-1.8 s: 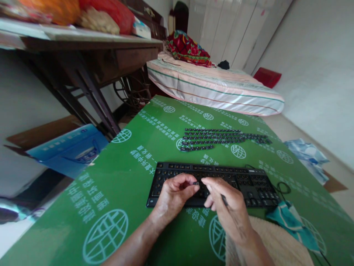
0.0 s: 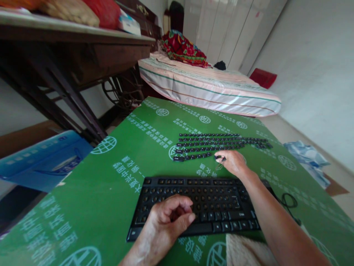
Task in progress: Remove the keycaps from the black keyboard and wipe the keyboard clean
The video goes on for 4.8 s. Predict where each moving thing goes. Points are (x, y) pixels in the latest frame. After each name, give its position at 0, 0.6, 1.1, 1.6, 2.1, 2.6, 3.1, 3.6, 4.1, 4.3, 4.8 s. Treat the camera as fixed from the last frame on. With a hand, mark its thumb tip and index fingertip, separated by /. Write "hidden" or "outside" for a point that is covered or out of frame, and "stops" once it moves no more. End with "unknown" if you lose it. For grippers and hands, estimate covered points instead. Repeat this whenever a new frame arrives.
wire keycap puller with black handle: (222, 159) (222, 158) (221, 157) (220, 157) (221, 157) (255, 171) (245, 236) (239, 238) (248, 228) (241, 219) (219, 212)
left hand: (194, 216)/(194, 211) (194, 217)/(194, 212) (195, 217)/(195, 212) (193, 217)/(194, 213) (194, 217)/(194, 211) (195, 214)/(193, 210) (205, 237)/(206, 235) (205, 237)/(204, 243) (199, 223)/(203, 226) (195, 217)/(200, 220) (192, 210)/(194, 206)
right hand: (218, 159)/(214, 156) (219, 159)/(214, 155) (217, 157)/(212, 153) (216, 157)/(212, 152) (216, 157)/(212, 151) (238, 161)/(226, 166) (221, 216)/(200, 220) (206, 225)/(205, 221) (218, 213)/(227, 237) (214, 206)/(225, 231) (199, 205)/(208, 223)

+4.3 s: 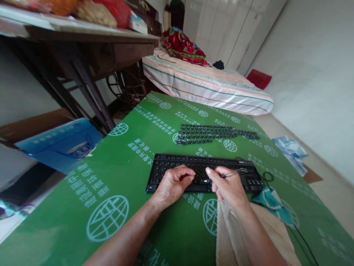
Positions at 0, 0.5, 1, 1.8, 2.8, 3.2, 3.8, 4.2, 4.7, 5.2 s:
wire keycap puller with black handle: (226, 176) (211, 176) (210, 176) (216, 178) (227, 177) (228, 178) (224, 184) (211, 186) (210, 183) (222, 146)
black keycap: hidden hidden hidden hidden (202, 176) (200, 173) (198, 173) (199, 174) (198, 172) (215, 145)
left hand: (194, 177)/(197, 180) (191, 173)/(193, 171) (192, 176)/(196, 177) (200, 184)/(204, 182) (199, 182)/(205, 183) (201, 180)/(204, 171) (203, 180)/(201, 173) (202, 179)/(202, 173) (201, 177)/(201, 173) (198, 179)/(199, 173)
right hand: (207, 168)/(215, 185) (197, 171)/(203, 183) (198, 172)/(204, 183) (203, 178)/(203, 177) (206, 170)/(209, 177) (208, 167)/(209, 176) (212, 178)/(204, 170) (205, 180)/(197, 171) (202, 177)/(196, 174) (217, 147)/(215, 145)

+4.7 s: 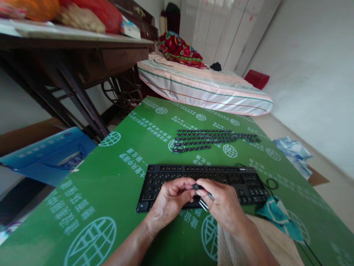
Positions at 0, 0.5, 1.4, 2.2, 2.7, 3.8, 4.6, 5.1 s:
wire keycap puller with black handle: (209, 197) (222, 153) (218, 147) (218, 146) (218, 146) (242, 169) (215, 183) (213, 181)
black keycap: (195, 187) (214, 151) (213, 147) stops
right hand: (201, 191)/(193, 187) (216, 154)/(214, 151) (213, 149)/(212, 146) (213, 148)/(212, 145) (213, 149)/(212, 146) (223, 168)/(222, 174) (203, 187)/(205, 194) (202, 186)/(204, 190)

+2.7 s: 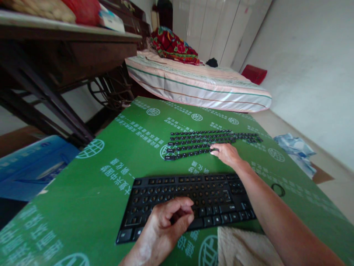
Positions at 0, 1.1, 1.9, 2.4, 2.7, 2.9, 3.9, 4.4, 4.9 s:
wire keycap puller with black handle: (216, 150) (246, 183) (214, 200) (212, 196) (215, 197) (218, 198) (226, 199) (228, 207) (225, 212)
left hand: (191, 216)/(194, 207) (193, 213)/(193, 202) (195, 218)/(195, 207) (194, 216)/(195, 206) (195, 215)/(198, 206) (195, 217)/(201, 207) (203, 211)/(202, 217) (205, 211)/(206, 215) (206, 219)/(209, 207)
right hand: (212, 153)/(210, 149) (224, 182)/(222, 188) (200, 206)/(203, 214) (199, 203)/(202, 208) (203, 204)/(204, 205) (205, 203)/(206, 204) (207, 201)/(211, 204) (205, 200)/(210, 211) (206, 200)/(208, 210)

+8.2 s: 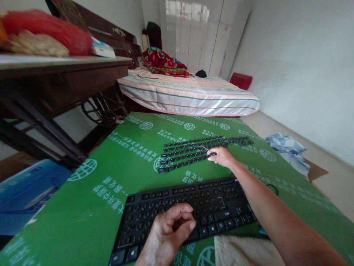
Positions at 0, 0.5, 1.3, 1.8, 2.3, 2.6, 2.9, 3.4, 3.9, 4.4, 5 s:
wire keycap puller with black handle: (210, 153) (210, 153) (232, 157) (224, 204) (217, 210) (214, 209) (214, 207) (216, 210) (221, 214) (226, 215) (232, 220)
left hand: (195, 225)/(193, 214) (195, 223)/(194, 214) (196, 222)/(195, 212) (197, 222)/(196, 213) (197, 224)/(197, 213) (197, 223)/(197, 214) (198, 224)/(203, 219) (199, 227)/(207, 224) (202, 222)/(209, 224) (206, 220)/(210, 223) (204, 220)/(209, 220)
right hand: (208, 160)/(206, 155) (208, 160)/(206, 155) (226, 156)/(226, 165) (205, 216)/(208, 219) (199, 224)/(204, 228) (199, 223)/(203, 226) (202, 214)/(204, 219) (208, 216)/(208, 217) (210, 217)/(212, 219) (213, 216)/(218, 221) (208, 212)/(217, 219)

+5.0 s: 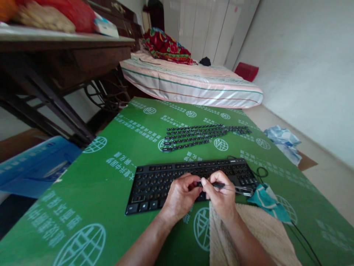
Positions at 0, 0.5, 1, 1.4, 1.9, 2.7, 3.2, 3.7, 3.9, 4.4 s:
wire keycap puller with black handle: (223, 186) (220, 188) (207, 190) (206, 188) (219, 143) (216, 140) (216, 139) (216, 139) (216, 139) (219, 134)
black keycap: (199, 184) (197, 181) (195, 180) (196, 180) (213, 143) (210, 140) stops
left hand: (200, 188)/(204, 188) (201, 186)/(199, 183) (200, 186)/(198, 182) (199, 184)/(198, 182) (198, 184)/(197, 179) (196, 187)/(197, 183) stops
right hand: (203, 180)/(211, 187) (212, 179)/(203, 175) (204, 185)/(193, 181) (201, 185)/(194, 183) (214, 147)/(213, 146) (211, 143)/(209, 141) (211, 143)/(209, 140) (211, 143)/(209, 140) (211, 143)/(209, 140) (212, 134)/(213, 140)

